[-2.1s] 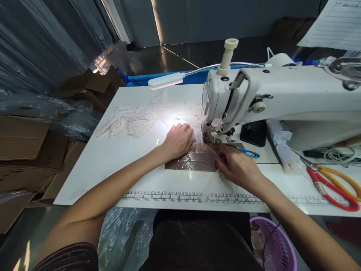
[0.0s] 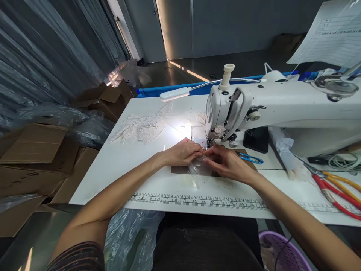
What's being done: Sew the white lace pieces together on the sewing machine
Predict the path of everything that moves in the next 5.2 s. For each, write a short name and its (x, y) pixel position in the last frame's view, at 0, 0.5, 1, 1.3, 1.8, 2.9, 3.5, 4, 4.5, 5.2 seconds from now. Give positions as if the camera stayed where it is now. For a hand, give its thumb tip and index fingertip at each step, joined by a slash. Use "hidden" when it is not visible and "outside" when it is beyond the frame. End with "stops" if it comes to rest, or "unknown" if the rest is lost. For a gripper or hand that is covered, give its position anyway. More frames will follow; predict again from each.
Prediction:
small sheer white mesh piece: (199, 160) (198, 156) (203, 157) (204, 154) (203, 158) stops
left hand: (202, 155)/(199, 159) (201, 147)/(198, 145) (201, 162)/(200, 164) (200, 154)/(200, 156) (199, 153)/(197, 156) (202, 163)/(205, 164) (200, 162)/(204, 164) (202, 165)/(204, 166) stops
right hand: (205, 160)/(204, 158) (206, 161)/(210, 166) (208, 157)/(205, 153) (211, 157)/(204, 152) (214, 170)/(204, 162) (216, 160)/(206, 153) (218, 168)/(205, 166) (214, 161)/(204, 154) (217, 162)/(205, 160) (218, 163)/(205, 159)

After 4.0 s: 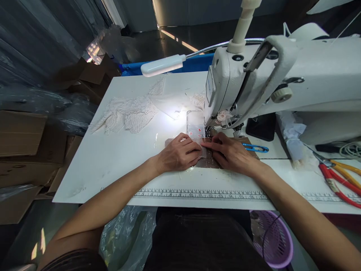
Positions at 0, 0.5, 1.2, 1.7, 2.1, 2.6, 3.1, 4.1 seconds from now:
small sheer white mesh piece: (201, 151) (201, 151) (202, 151) (197, 154) (200, 153) (200, 151) (201, 150) (203, 140)
left hand: (199, 157)/(202, 157) (200, 157)/(202, 157) (200, 157)/(202, 156) (196, 149)/(192, 141) (200, 154)/(200, 146) (199, 154)/(197, 150) (201, 149)/(201, 141) (203, 142)/(206, 134)
right hand: (213, 152)/(201, 144) (216, 154)/(203, 151) (217, 154)/(203, 150) (216, 159)/(202, 155) (215, 159)/(202, 155) (215, 158)/(202, 155) (216, 158)/(203, 155) (216, 152)/(204, 145)

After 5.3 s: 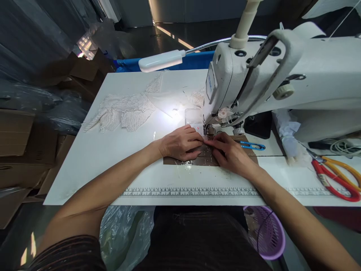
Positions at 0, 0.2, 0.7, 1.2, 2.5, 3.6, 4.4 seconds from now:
small sheer white mesh piece: (203, 143) (203, 143) (202, 142) (202, 138) (199, 129) (183, 142) (182, 160)
blue thread snips: (251, 146) (251, 146) (251, 146) (251, 146) (251, 146) (205, 142) (220, 155)
left hand: (200, 151)/(201, 149) (199, 152)/(201, 149) (199, 154)/(202, 149) (198, 152)/(201, 144) (201, 150)/(200, 134) (184, 150)/(183, 150) (189, 196)/(188, 190)
right hand: (215, 150)/(204, 143) (215, 150)/(204, 143) (214, 150)/(204, 144) (214, 147)/(204, 139) (221, 138)/(219, 140) (209, 149)/(207, 139) (217, 157)/(213, 149)

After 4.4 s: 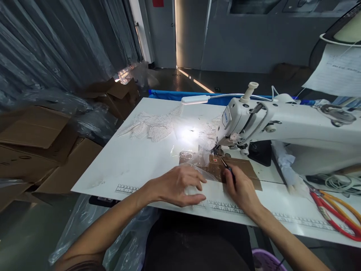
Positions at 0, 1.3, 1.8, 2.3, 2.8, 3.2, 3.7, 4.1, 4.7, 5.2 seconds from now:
small sheer white mesh piece: (199, 167) (149, 193) (146, 201) (142, 195) (142, 192) (145, 209) (173, 256) (157, 259) (154, 263) outside
blue thread snips: (229, 170) (236, 197) (236, 197) (236, 198) (230, 191) (233, 191) (215, 238) (173, 246) (167, 250) outside
white lace piece with mesh band: (200, 137) (187, 150) (191, 151) stops
left hand: (203, 197)/(201, 194) (146, 190)/(143, 180) (150, 192)/(146, 175) (145, 195)/(139, 196) (140, 195)/(144, 194) (145, 199)/(146, 200) (179, 238)/(181, 234) (172, 241)/(174, 239) (168, 241)/(169, 243) (169, 255)/(171, 257)
right hand: (227, 171)/(223, 165) (233, 196)/(226, 190) unknown

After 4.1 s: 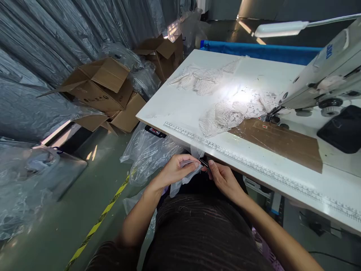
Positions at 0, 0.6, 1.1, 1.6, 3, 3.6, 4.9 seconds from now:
small sheer white mesh piece: (188, 172) (185, 173) (184, 181) (186, 190) (203, 190) (204, 190) (207, 195)
blue thread snips: (205, 165) (202, 166) (202, 172) (203, 178) (224, 182) (223, 187) (214, 185)
left hand: (202, 166)/(202, 167) (198, 164)/(199, 167) (199, 172)/(199, 175) (201, 182)/(200, 185) (212, 184)/(212, 182) (215, 192)/(214, 190) (213, 190)/(209, 192)
right hand: (209, 163)/(204, 176) (203, 164)/(203, 175) (206, 171)/(204, 181) (207, 178)/(206, 187) (215, 183)/(213, 186) (215, 187)/(214, 191) (217, 193)/(214, 197)

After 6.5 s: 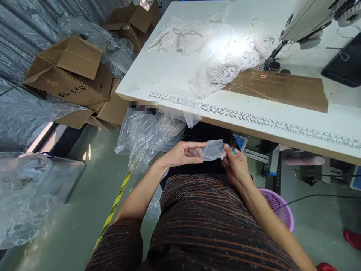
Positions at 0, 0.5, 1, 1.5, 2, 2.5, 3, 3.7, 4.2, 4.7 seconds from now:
small sheer white mesh piece: (210, 151) (194, 157) (200, 157) (200, 144) (203, 146) (203, 147) (203, 147) stops
blue thread snips: (234, 149) (214, 148) (220, 146) (221, 152) (219, 150) (215, 148) stops
left hand: (204, 164)/(209, 147) (202, 153)/(204, 147) (198, 146)/(201, 142) (209, 143)/(202, 133) (211, 139)/(207, 130) (211, 139)/(206, 129) (211, 138)/(206, 129) (212, 140)/(206, 128) (211, 141)/(207, 128) (210, 143)/(209, 130)
right hand: (226, 145)/(226, 156) (205, 154)/(203, 148) (210, 150)/(210, 154) (210, 152)/(209, 154) (224, 147)/(214, 162) (219, 148)/(214, 162) (218, 148)/(216, 163) (223, 147)/(217, 162) (220, 147)/(219, 163) (221, 147)/(220, 163)

